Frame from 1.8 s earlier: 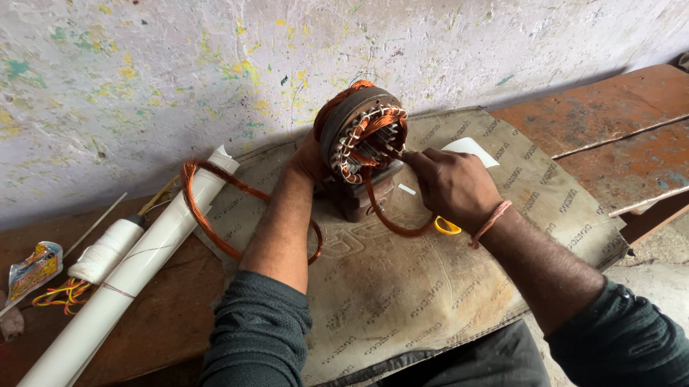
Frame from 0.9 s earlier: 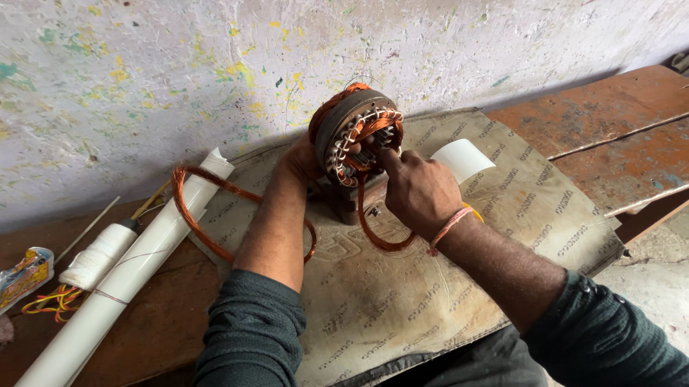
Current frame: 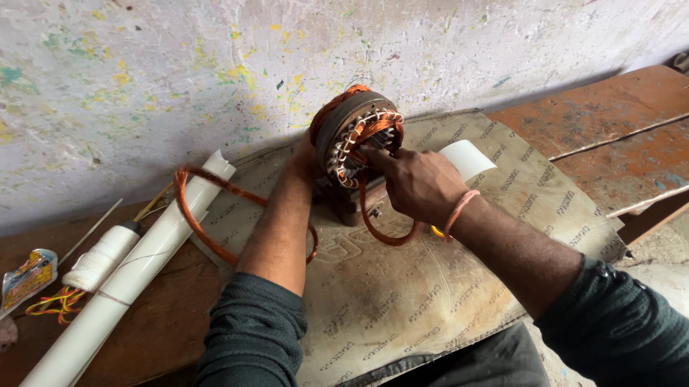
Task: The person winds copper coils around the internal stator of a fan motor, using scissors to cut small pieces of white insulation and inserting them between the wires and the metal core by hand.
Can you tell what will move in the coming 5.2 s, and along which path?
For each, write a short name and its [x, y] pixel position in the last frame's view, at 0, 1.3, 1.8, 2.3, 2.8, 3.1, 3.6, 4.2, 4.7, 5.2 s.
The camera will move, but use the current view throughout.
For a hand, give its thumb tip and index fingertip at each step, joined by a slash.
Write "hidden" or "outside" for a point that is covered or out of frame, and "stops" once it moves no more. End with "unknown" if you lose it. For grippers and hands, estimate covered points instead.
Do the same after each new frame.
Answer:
copper wire coil: [382, 224] [384, 228] [383, 228] [381, 224] [387, 226] [382, 222] [386, 222] [385, 222] [387, 225] [439, 199]
left hand: [354, 131]/[362, 108] [353, 141]/[353, 97] [352, 137]/[354, 98] [348, 118]/[356, 100] [351, 133]/[353, 106] [349, 133]/[344, 110] [338, 139]/[351, 131] [340, 146]/[349, 141] [345, 150]/[350, 141] [340, 148]/[352, 135]
right hand: [393, 171]/[364, 143] [419, 184]/[389, 150] [411, 178]/[388, 153] [392, 167]/[389, 161] [370, 161]/[367, 144] [359, 157]/[370, 157] [355, 156]/[368, 157] [368, 169]/[376, 166] [371, 175]/[372, 169] [369, 172]/[370, 158]

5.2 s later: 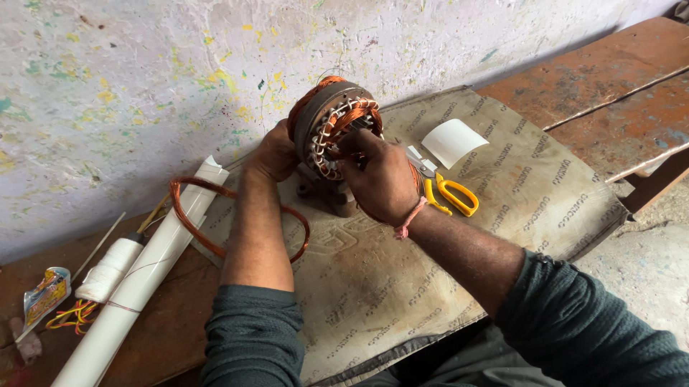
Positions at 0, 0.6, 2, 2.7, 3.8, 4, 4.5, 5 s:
copper wire coil: [415, 180] hidden [359, 198] [404, 161] [371, 206] stops
left hand: [317, 141]/[328, 127] [322, 139]/[331, 129] [321, 163]/[326, 117] [319, 163]/[322, 113] [321, 163]/[315, 117] [321, 166]/[318, 112] [319, 164]/[319, 110] [320, 163]/[322, 122]
right hand: [342, 160]/[342, 147] [351, 173]/[352, 170] [353, 182]/[340, 173] [352, 181]/[337, 166] [372, 172]/[356, 159] [374, 176]/[356, 164] [363, 176]/[352, 169] [361, 180]/[347, 165]

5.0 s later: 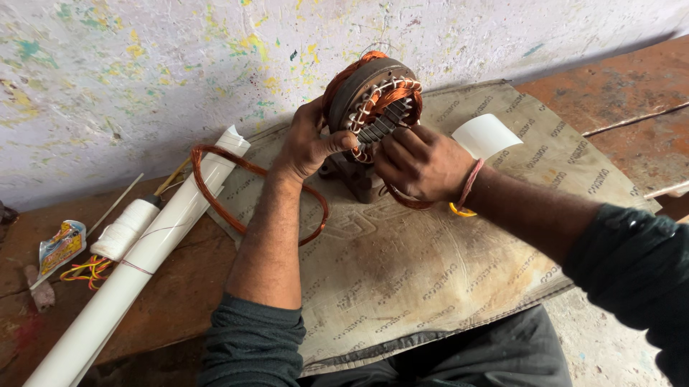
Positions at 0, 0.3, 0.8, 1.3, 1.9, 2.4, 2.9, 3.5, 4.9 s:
copper wire coil: [401, 197] [402, 199] [402, 197] [436, 161] [439, 157] [404, 174] [416, 179] [407, 181] [398, 208]
left hand: [355, 143]/[359, 101] [352, 142]/[356, 103] [350, 143]/[356, 98] [351, 139]/[356, 102] [355, 138]/[359, 105] [343, 139]/[362, 112] [344, 139]/[362, 112] [343, 140]/[361, 106] [345, 142]/[359, 122]
right hand: [392, 166]/[379, 149] [388, 161]/[380, 154] [395, 159]/[387, 151] [390, 187]/[372, 150] [380, 191]/[369, 150] [415, 211]/[411, 185] [408, 226]/[420, 223] [406, 228]/[409, 192] [379, 157]/[374, 147]

